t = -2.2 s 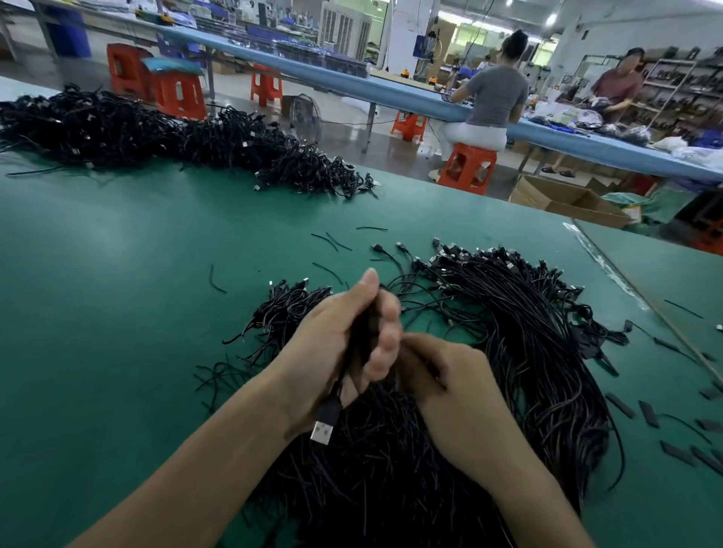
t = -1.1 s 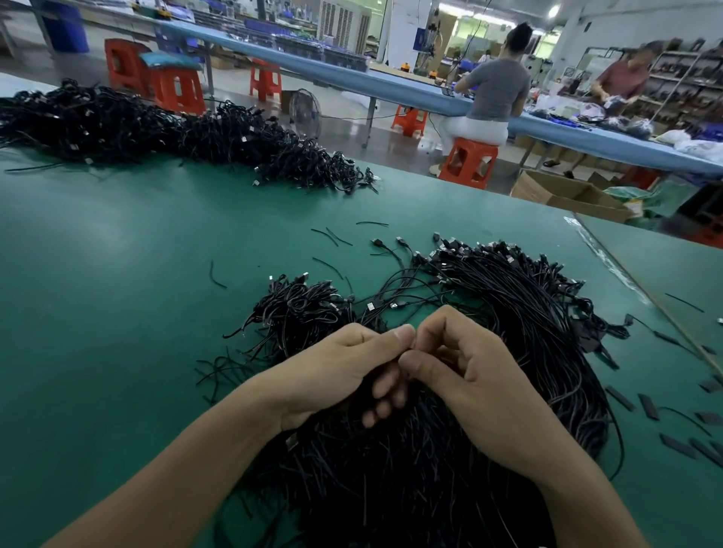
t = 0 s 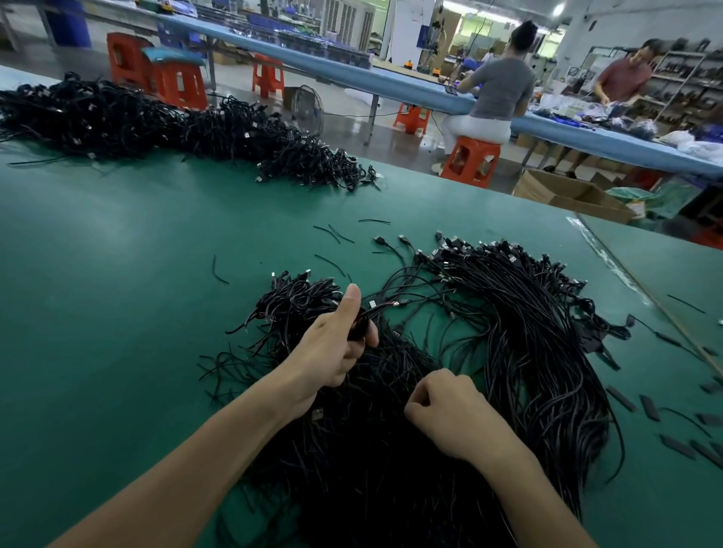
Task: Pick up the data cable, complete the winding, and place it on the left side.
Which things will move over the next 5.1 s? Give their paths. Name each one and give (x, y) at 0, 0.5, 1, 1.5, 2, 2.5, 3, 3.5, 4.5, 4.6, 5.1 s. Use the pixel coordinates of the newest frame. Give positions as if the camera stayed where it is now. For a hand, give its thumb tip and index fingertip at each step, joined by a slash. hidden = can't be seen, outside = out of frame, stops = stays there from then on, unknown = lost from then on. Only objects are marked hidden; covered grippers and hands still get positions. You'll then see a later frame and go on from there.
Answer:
black USB data cable: (359, 328) (365, 325) (390, 359) (372, 335) (376, 344) (374, 341) (373, 389) (379, 394) (390, 369) (396, 363) (410, 314)
black twist tie: hidden (451, 376) (361, 323) (331, 309) (383, 324) hidden hidden hidden (405, 344) (407, 344) (405, 327)
left hand: (356, 285)/(373, 346) (365, 288)/(375, 350) (404, 319)/(437, 317) (361, 284)/(416, 277) (385, 292)/(418, 312) (391, 313)/(379, 360) (416, 324)/(391, 390) (403, 425)/(400, 429) (412, 363)/(424, 359) (407, 357)/(417, 360) (401, 332)/(410, 310)
right hand: (406, 401)/(411, 412) (459, 374)/(445, 365) (398, 347)/(397, 328) (383, 347)/(384, 352) (408, 357)/(400, 351) (387, 365)/(378, 377) (384, 367)/(380, 377) (388, 406)/(380, 398) (409, 342)/(411, 354) (413, 341)/(416, 352) (413, 324)/(398, 333)

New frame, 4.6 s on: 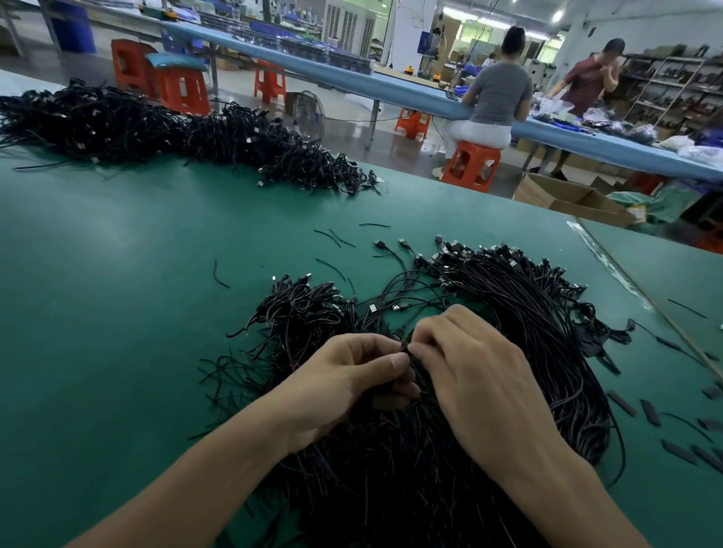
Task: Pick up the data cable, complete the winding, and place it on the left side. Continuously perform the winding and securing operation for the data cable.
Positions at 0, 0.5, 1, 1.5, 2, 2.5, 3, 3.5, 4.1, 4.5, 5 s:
black USB data cable: (395, 367) (410, 318) (406, 337) (410, 330) (396, 359) (396, 334) (401, 360) (331, 289) (328, 290) hidden hidden
black USB data cable: hidden hidden hidden hidden hidden hidden hidden hidden (467, 349) (443, 346) (404, 326)
black twist tie: (407, 348) (405, 331) (413, 336) (414, 332) hidden hidden hidden hidden hidden hidden hidden
left hand: (407, 360)/(417, 364) (400, 336)/(410, 314) (381, 303)/(417, 303) (416, 361)/(399, 330) (359, 301)/(402, 351) (365, 296)/(416, 329) (405, 369)/(414, 343) (334, 294)/(329, 267) (336, 311)/(333, 306) (419, 357)/(414, 304) (417, 317)/(421, 332)
right hand: (413, 345)/(416, 356) (412, 328)/(398, 337) (406, 335)/(395, 345) (420, 325)/(415, 339) (392, 352)/(390, 362) (399, 340)/(399, 354) (403, 362)/(390, 378) (447, 369)/(450, 368) (479, 346)/(474, 345) (454, 320)/(446, 345) (375, 347)/(393, 390)

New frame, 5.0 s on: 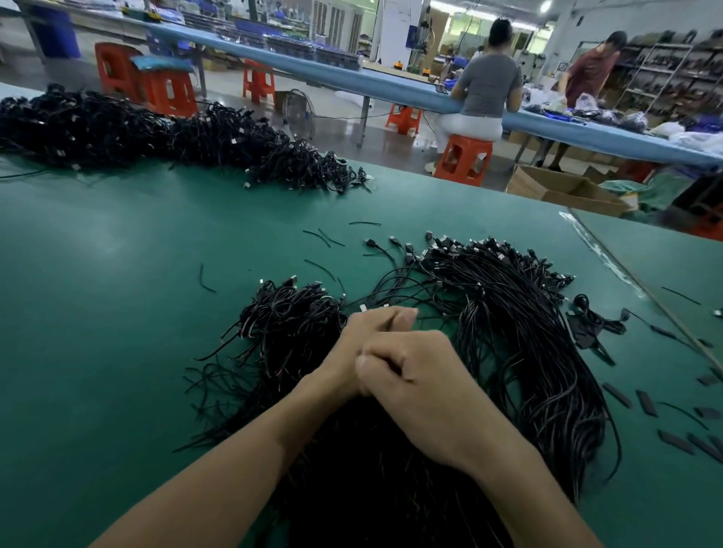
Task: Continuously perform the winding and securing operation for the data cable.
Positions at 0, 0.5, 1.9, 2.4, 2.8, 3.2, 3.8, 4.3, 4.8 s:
black USB data cable: (390, 328) (366, 286) (420, 297) (372, 360) (385, 353) (356, 332) (379, 366) (357, 329) (369, 367)
left hand: (405, 317)/(410, 332) (335, 185)/(354, 187) (403, 296)/(386, 309) (408, 289)/(455, 325) (400, 327)/(403, 374) (381, 284)/(374, 335) (401, 316)/(391, 405) (360, 269)/(392, 271) (400, 313)/(360, 391)
right hand: (357, 352)/(375, 396) (428, 340)/(439, 372) (474, 306)/(457, 313) (392, 349)/(378, 362) (392, 360)/(399, 375) (402, 330)/(388, 360) (391, 346)/(402, 350) (366, 371)/(366, 398) (387, 357)/(396, 354)

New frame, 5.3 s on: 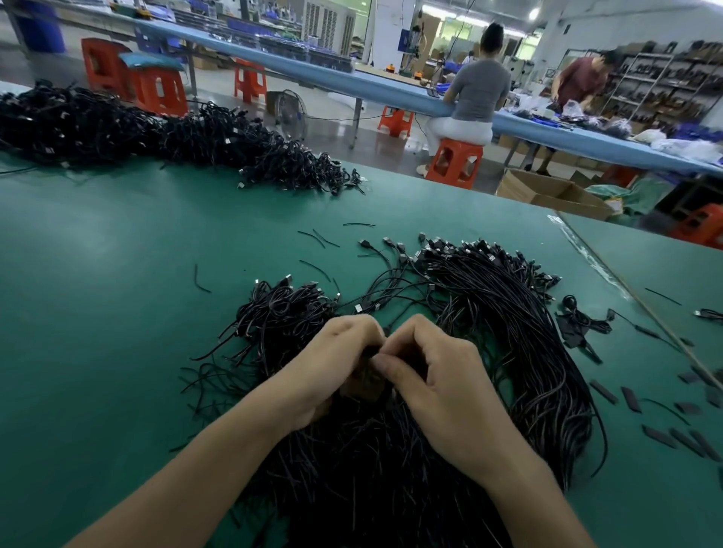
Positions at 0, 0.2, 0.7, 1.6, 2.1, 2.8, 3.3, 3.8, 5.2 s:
black USB data cable: (368, 362) (360, 382) (336, 332) (341, 327) (372, 351) (363, 342) (349, 326) (371, 368) (343, 416)
black twist tie: hidden hidden hidden (429, 324) (352, 301) (331, 315) (351, 336) hidden hidden
left hand: (379, 340)/(383, 366) (388, 308)/(413, 366) (341, 292)/(331, 347) (340, 293)/(349, 356) (384, 312)/(408, 321) (342, 296)/(394, 300) (333, 282)/(385, 325) (388, 330)/(374, 378) (384, 398)/(390, 394)
right hand: (376, 358)/(383, 363) (376, 343)/(385, 354) (370, 408)/(385, 387) (425, 325)/(432, 325) (395, 321)/(399, 313) (369, 334)/(366, 341) (367, 345)/(356, 329) (367, 365)/(360, 370) (371, 372)/(375, 378)

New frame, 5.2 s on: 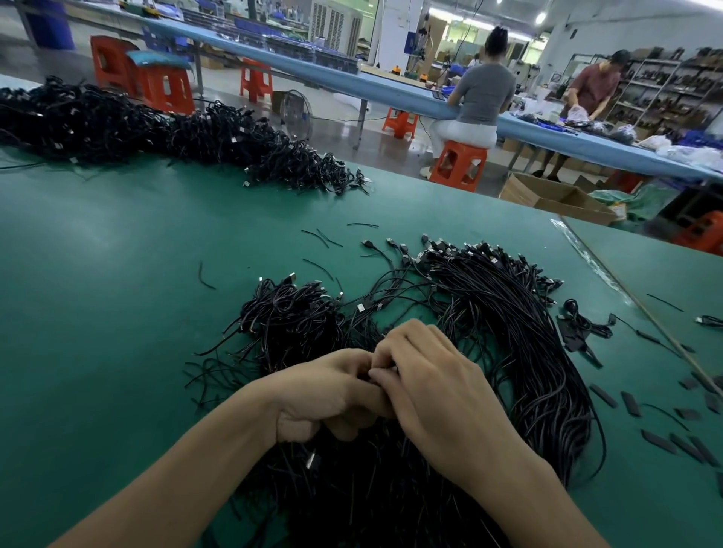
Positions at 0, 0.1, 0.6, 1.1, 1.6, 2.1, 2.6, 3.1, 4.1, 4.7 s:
black USB data cable: (345, 412) (350, 404) (382, 357) (373, 365) (372, 364) (372, 364) (373, 359) (380, 346) (388, 327) (395, 322)
left hand: (385, 396)/(391, 391) (389, 379)/(394, 381) (397, 335)/(404, 353) (396, 345)/(408, 353) (393, 348)/(403, 351) (394, 348)/(402, 349) (393, 348)/(399, 347) (398, 332)/(418, 326) (358, 282)/(402, 308) (404, 337)/(385, 325)
right hand: (373, 369)/(377, 375) (382, 358)/(384, 365) (401, 336)/(404, 339) (399, 353)/(407, 346) (400, 352)/(407, 346) (398, 348)/(403, 350) (391, 341)/(396, 345) (399, 325)/(392, 337) (382, 338)/(366, 330) (403, 326)/(397, 325)

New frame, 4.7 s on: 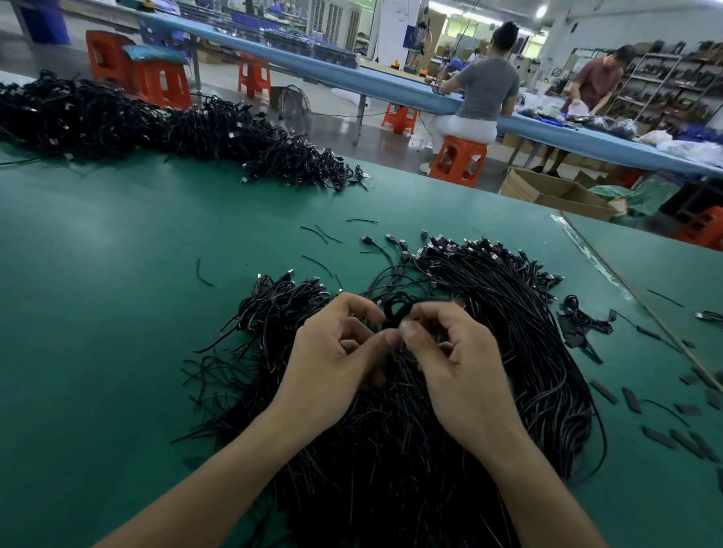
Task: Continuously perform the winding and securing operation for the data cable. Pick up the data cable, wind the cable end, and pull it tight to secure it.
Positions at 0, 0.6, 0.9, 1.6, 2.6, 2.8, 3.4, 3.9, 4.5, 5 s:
black USB data cable: (394, 319) (388, 341) (389, 334) (388, 330) (313, 293) (325, 302) hidden hidden hidden hidden
black USB data cable: hidden hidden hidden hidden (450, 348) (456, 331) (278, 309) (389, 289) (405, 324) (344, 336)
left hand: (403, 334)/(384, 322) (377, 299)/(401, 326) (411, 356)/(378, 319) (390, 342)/(380, 314) (310, 300)/(311, 289) (325, 304)/(324, 295) (369, 279)/(389, 281) (365, 251)/(355, 268) (392, 321)/(365, 380) (342, 260)/(386, 265)
right hand: (402, 323)/(396, 322) (379, 343)/(374, 356) (399, 339)/(397, 351) (380, 352)/(369, 365) (458, 363)/(451, 374) (458, 348)/(459, 359) (283, 372)/(307, 405) (492, 349)/(512, 381) (427, 306)/(425, 327) (365, 370)/(368, 409)

